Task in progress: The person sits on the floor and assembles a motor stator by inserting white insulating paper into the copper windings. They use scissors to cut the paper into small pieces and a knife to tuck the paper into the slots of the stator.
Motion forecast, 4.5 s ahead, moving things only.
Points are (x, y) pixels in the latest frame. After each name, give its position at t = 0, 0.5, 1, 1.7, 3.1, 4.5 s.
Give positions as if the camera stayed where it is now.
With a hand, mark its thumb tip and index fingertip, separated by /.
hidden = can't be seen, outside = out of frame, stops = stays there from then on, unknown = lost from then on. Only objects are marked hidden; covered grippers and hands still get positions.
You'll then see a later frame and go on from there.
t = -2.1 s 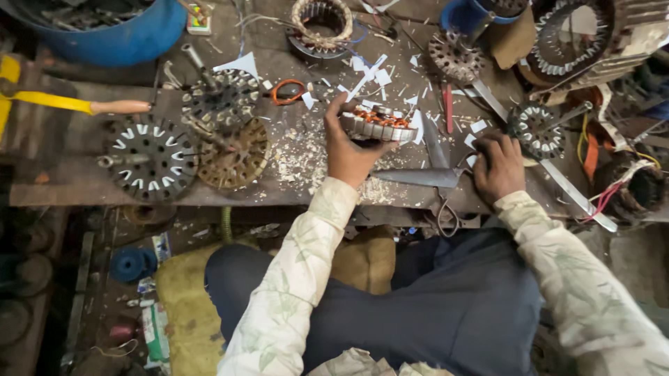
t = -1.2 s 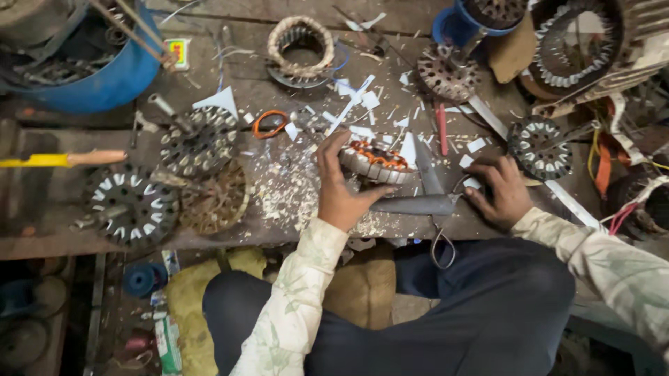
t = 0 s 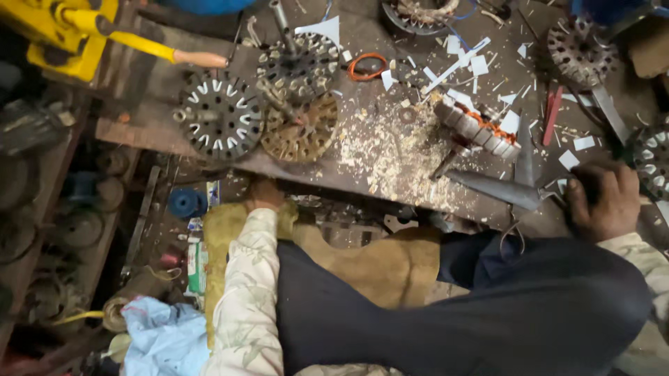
stator with copper windings and shaft: (478, 129) (478, 129) (478, 129) (478, 129) (478, 129) (525, 145)
large metal scissors: (523, 194) (523, 194) (523, 194) (521, 197) (547, 138) (550, 132)
left hand: (284, 190)/(272, 185) (268, 180)/(259, 173) (238, 204)/(216, 196) (302, 243)/(295, 228) (485, 204)/(516, 154) (512, 154)/(516, 139)
right hand: (573, 184)/(583, 177) (587, 191)/(595, 182) (513, 176)/(531, 151) (571, 212)/(547, 181) (562, 170)/(575, 144) (503, 184)/(525, 170)

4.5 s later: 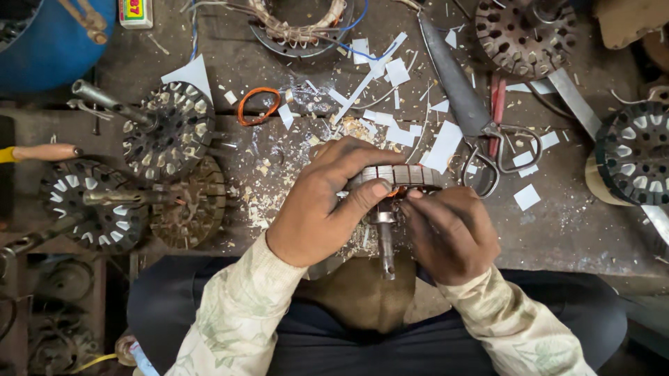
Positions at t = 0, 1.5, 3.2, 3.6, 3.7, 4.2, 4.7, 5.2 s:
stator with copper windings and shaft: (391, 180) (384, 184) (388, 209) (374, 186) stops
larger white insulating paper piece: (443, 146) (443, 146) hidden hidden hidden hidden (383, 125) (340, 92)
left hand: (385, 187)/(395, 160) (355, 196)/(370, 188) (376, 244)/(380, 222) (363, 196)/(361, 172) unknown
right hand: (405, 202)/(418, 194) (428, 209)/(427, 196) (426, 166)/(435, 137) (412, 181)/(429, 150) (413, 183)/(421, 165) (396, 258)/(385, 233) (512, 181)/(525, 133) (516, 146)/(532, 121)

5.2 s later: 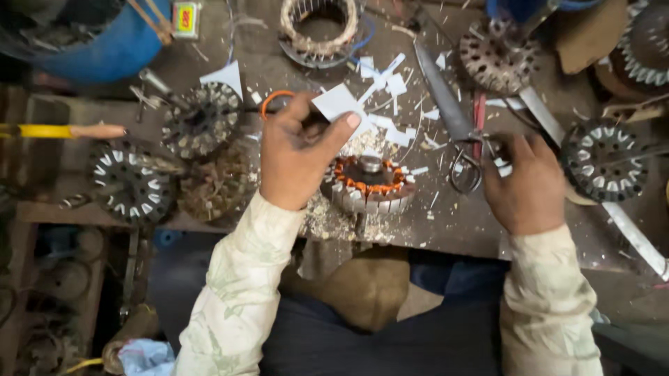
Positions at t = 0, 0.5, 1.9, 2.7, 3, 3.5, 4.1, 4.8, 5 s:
large metal scissors: (458, 125) (470, 141) (599, 184) (573, 145) (523, 164) (462, 168) (445, 163) (430, 146) (430, 146)
larger white insulating paper piece: (339, 106) (341, 88) (367, 113) (294, 98) (322, 104) (314, 122) (313, 135) (307, 140) (304, 142)
small white insulating paper piece: (395, 85) (395, 85) (395, 85) (395, 85) (395, 85) (395, 85) (395, 85) (401, 120) (403, 133)
left hand: (350, 121)/(345, 102) (345, 122)/(342, 105) (350, 126)/(345, 113) (268, 108)/(276, 88) (311, 119)/(307, 109) (308, 135)/(312, 113) (307, 153)/(311, 133) (314, 132)/(310, 120) (356, 143)/(352, 128)
right hand: (486, 159)/(497, 138) (468, 156)/(500, 112) (558, 221)/(565, 167) (529, 169)/(594, 140) (499, 186)/(527, 151) (445, 191)/(479, 160) (445, 193)/(459, 166) (385, 88)/(398, 72) (432, 121)/(446, 106)

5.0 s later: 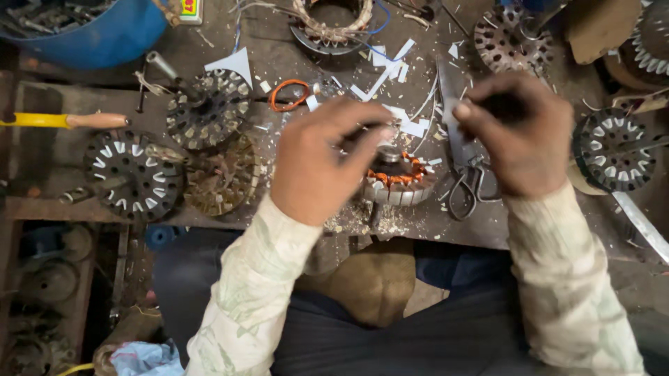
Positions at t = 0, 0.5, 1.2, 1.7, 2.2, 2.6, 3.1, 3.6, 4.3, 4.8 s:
stator with copper windings and shaft: (397, 178) (397, 178) (397, 178) (381, 151) (379, 151) (375, 152) (374, 158) (379, 154) (384, 159) (385, 162)
small white insulating paper piece: (435, 126) (447, 164) (426, 163) (396, 182) hidden hidden hidden (391, 178) (386, 186) (389, 195)
left hand: (385, 131)/(382, 115) (421, 164)/(432, 146) (408, 178)/(405, 138) (367, 188)/(364, 96) (362, 184)/(368, 117) (361, 187)/(367, 119) (364, 190)/(367, 121) (372, 194)/(353, 132) (375, 192)/(372, 173) (375, 199)/(379, 186)
right hand: (457, 112)/(471, 98) (442, 177)/(468, 150) (437, 174)/(443, 151) (416, 185)/(409, 170) (408, 204)/(397, 177) (403, 205)/(392, 181) (420, 197)/(393, 174) (412, 182)/(402, 166) (407, 192)/(403, 173) (407, 196)/(405, 179)

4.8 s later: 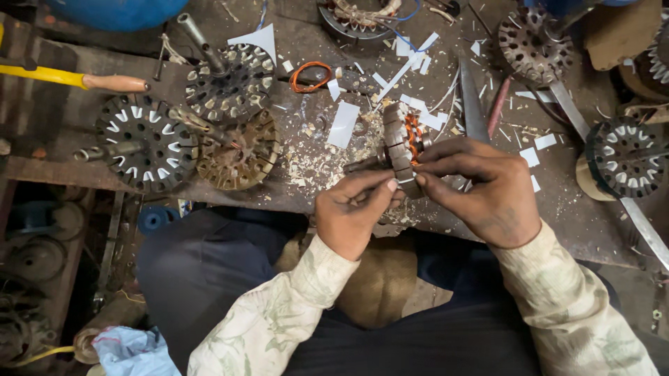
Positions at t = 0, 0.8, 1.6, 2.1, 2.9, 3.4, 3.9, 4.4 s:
stator with copper windings and shaft: (403, 147) (405, 144) (404, 142) (415, 138) (420, 130) (421, 131) (426, 132) (420, 130)
small white insulating paper piece: (406, 181) (409, 181) (409, 177) (408, 172) (411, 169) (410, 168) (409, 168) hidden
left hand: (389, 186)/(392, 174) (397, 188)/(393, 172) (400, 192)/(392, 169) (404, 189)/(393, 175) (407, 172)/(401, 155) (403, 176)/(412, 165) (404, 178)/(401, 166) (405, 166)/(401, 165)
right hand: (425, 183)/(424, 165) (427, 183)/(425, 166) (422, 196)/(425, 160) (417, 192)/(426, 164) (415, 187)/(423, 155) (417, 191)/(420, 162) (416, 186)/(421, 157) (408, 187)/(418, 166)

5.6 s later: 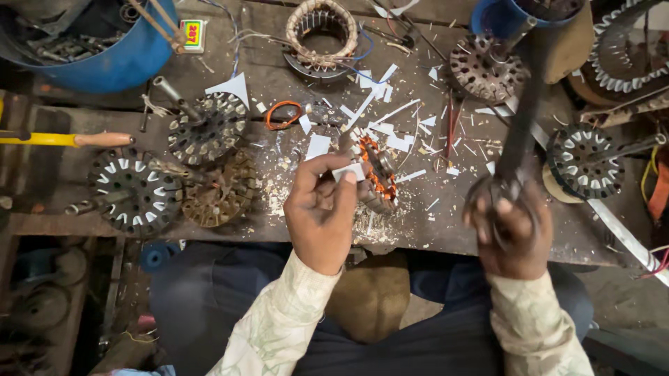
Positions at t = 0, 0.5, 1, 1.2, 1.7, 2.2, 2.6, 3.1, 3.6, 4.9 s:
large metal scissors: (512, 162) (400, 229) (390, 226) (391, 224) (388, 224) (388, 224) (389, 221) (385, 223) (381, 220) (388, 219)
small white insulating paper piece: (349, 173) (361, 167) (355, 170) (355, 173) (352, 175) (350, 177) (350, 176) (340, 166) (346, 171) (350, 174)
left hand: (351, 175)/(343, 156) (352, 171)/(351, 150) (354, 177)/(346, 159) (355, 182)/(348, 166) (350, 184)/(344, 168) (350, 184)/(343, 168) (348, 185)/(342, 168) (341, 182)/(328, 149) (341, 177)/(337, 160) (345, 182)/(343, 164)
right hand: (500, 207)/(491, 184) (419, 297)/(387, 232) (390, 296)/(380, 232) (387, 287)/(379, 235) (387, 286)/(378, 233) (385, 281)/(376, 235) (385, 278)/(378, 235) (382, 290)/(375, 231) (381, 286)/(374, 227) (386, 276)/(381, 236)

